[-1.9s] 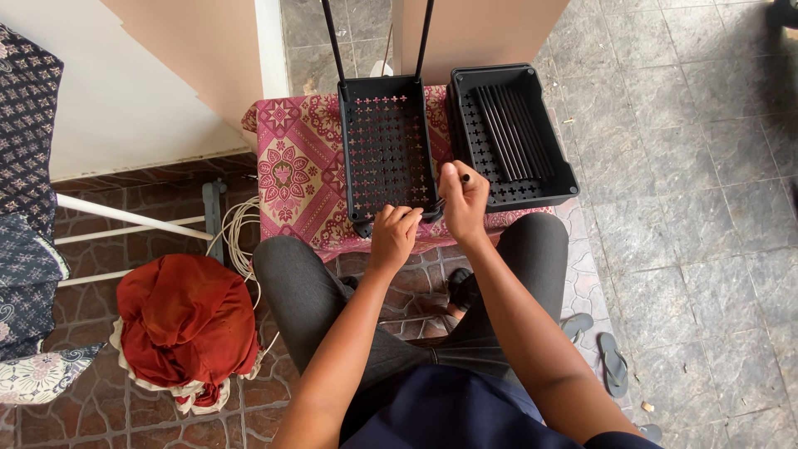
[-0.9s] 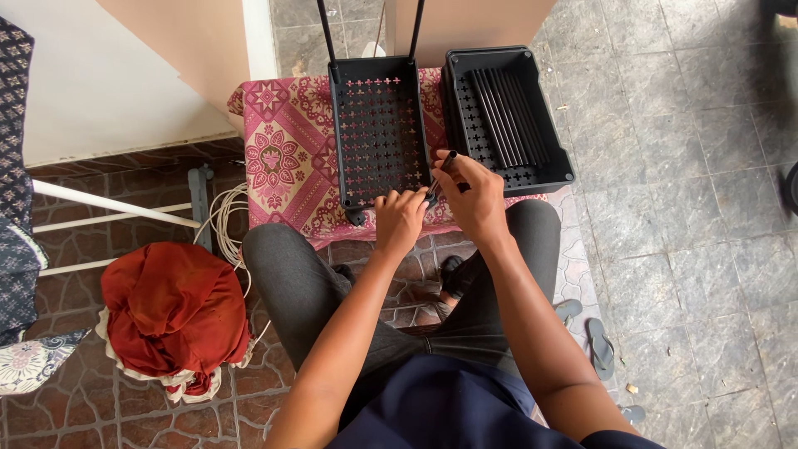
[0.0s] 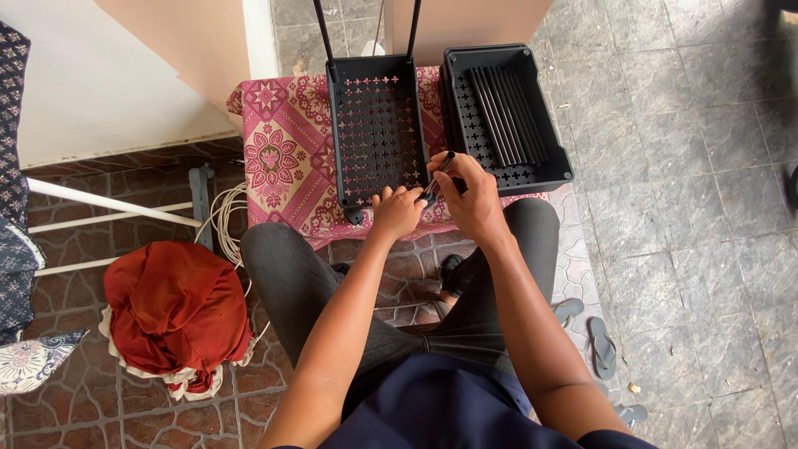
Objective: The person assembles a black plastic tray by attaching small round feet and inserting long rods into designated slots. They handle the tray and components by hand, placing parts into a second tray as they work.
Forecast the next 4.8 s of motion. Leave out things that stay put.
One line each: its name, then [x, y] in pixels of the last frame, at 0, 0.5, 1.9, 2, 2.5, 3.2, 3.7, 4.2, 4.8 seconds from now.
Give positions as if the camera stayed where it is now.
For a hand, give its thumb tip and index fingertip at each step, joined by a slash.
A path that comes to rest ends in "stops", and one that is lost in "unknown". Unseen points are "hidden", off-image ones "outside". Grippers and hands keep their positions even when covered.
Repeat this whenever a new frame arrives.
black rod: hidden hidden hidden hidden [500, 110] [506, 133] [535, 206] [465, 247] [394, 214]
left hand: [422, 202]/[421, 191] [423, 201]/[420, 188] [474, 220]/[475, 205] [486, 208]/[486, 193] [505, 175]/[491, 148] [505, 173]/[499, 134] [508, 201]/[513, 187] [451, 251]/[452, 237] [353, 213]/[338, 188]
right hand: [437, 172]/[436, 159] [436, 167]/[434, 154] [532, 152]/[530, 145] [526, 151]/[524, 146] [499, 154]/[513, 150] [527, 161]/[533, 154] [562, 225]/[570, 213] [481, 254]/[484, 241] [402, 223]/[404, 207]

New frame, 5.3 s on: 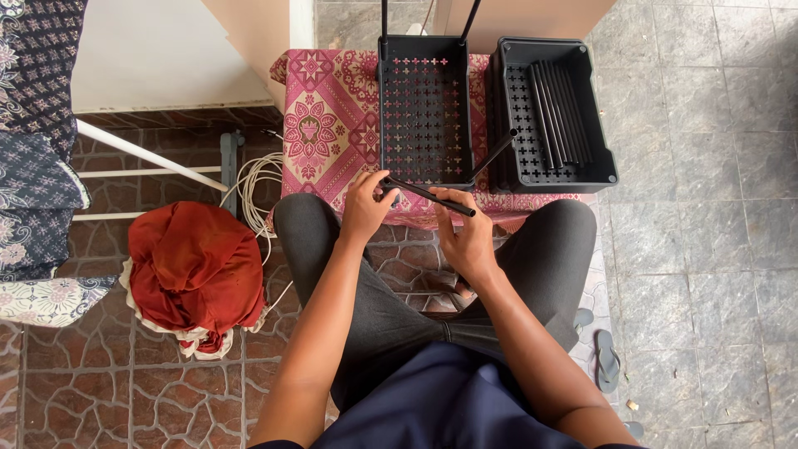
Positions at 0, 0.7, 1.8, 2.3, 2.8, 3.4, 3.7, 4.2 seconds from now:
black rod: [430, 196] [397, 162] [388, 158] stops
left hand: [395, 190]/[387, 170] [396, 190]/[380, 159] [396, 189]/[392, 170] [391, 189]/[387, 183] [390, 188]/[383, 187] [390, 189]/[389, 180] [390, 188]/[386, 186] [394, 191]/[390, 177]
right hand: [437, 207]/[443, 193] [395, 167]/[399, 155] [383, 162]/[387, 147] [364, 137]/[389, 163] [382, 132]/[385, 168] [372, 135]/[380, 155] [379, 132]/[385, 156] [371, 141]/[393, 161]

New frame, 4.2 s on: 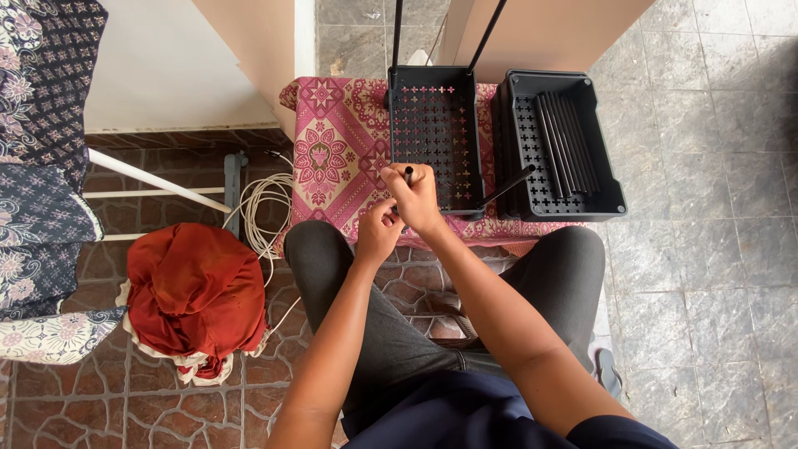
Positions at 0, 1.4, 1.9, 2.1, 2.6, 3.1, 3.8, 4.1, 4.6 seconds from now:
black perforated tray holding rods: [562, 143] [562, 143] [562, 143] [562, 143] [562, 143] [562, 143] [563, 144] [571, 146] [586, 137]
left hand: [405, 216]/[402, 202] [405, 216]/[400, 213] [402, 210]/[400, 203] [407, 209]/[401, 199] [408, 207]/[404, 204] [487, 236]/[488, 231] [511, 202]/[506, 194] [510, 194]/[502, 188] [507, 191]/[495, 194]
right hand: [388, 171]/[409, 191] [388, 169]/[403, 198] [396, 197]/[402, 185] [440, 222]/[448, 207] [475, 225]/[495, 200] [569, 218]/[550, 226] [560, 204]/[545, 206] [566, 206]/[549, 208] [577, 205]/[562, 204]

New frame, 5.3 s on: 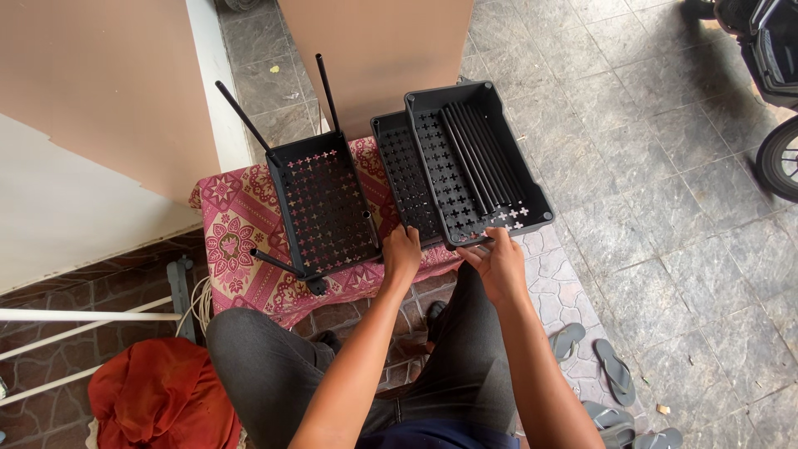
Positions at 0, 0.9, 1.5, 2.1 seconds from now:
black perforated tray holding rods: [478, 162] [514, 161] [489, 164] [482, 161]
empty black perforated tray: [421, 178] [440, 276] [421, 306] [426, 300]
left hand: [411, 227]/[413, 240] [389, 330]/[388, 343] [363, 361]/[360, 377] [364, 366]/[358, 385]
right hand: [493, 229]/[482, 232] [530, 222]/[518, 224] [517, 211]/[508, 212] [506, 215]/[500, 219]

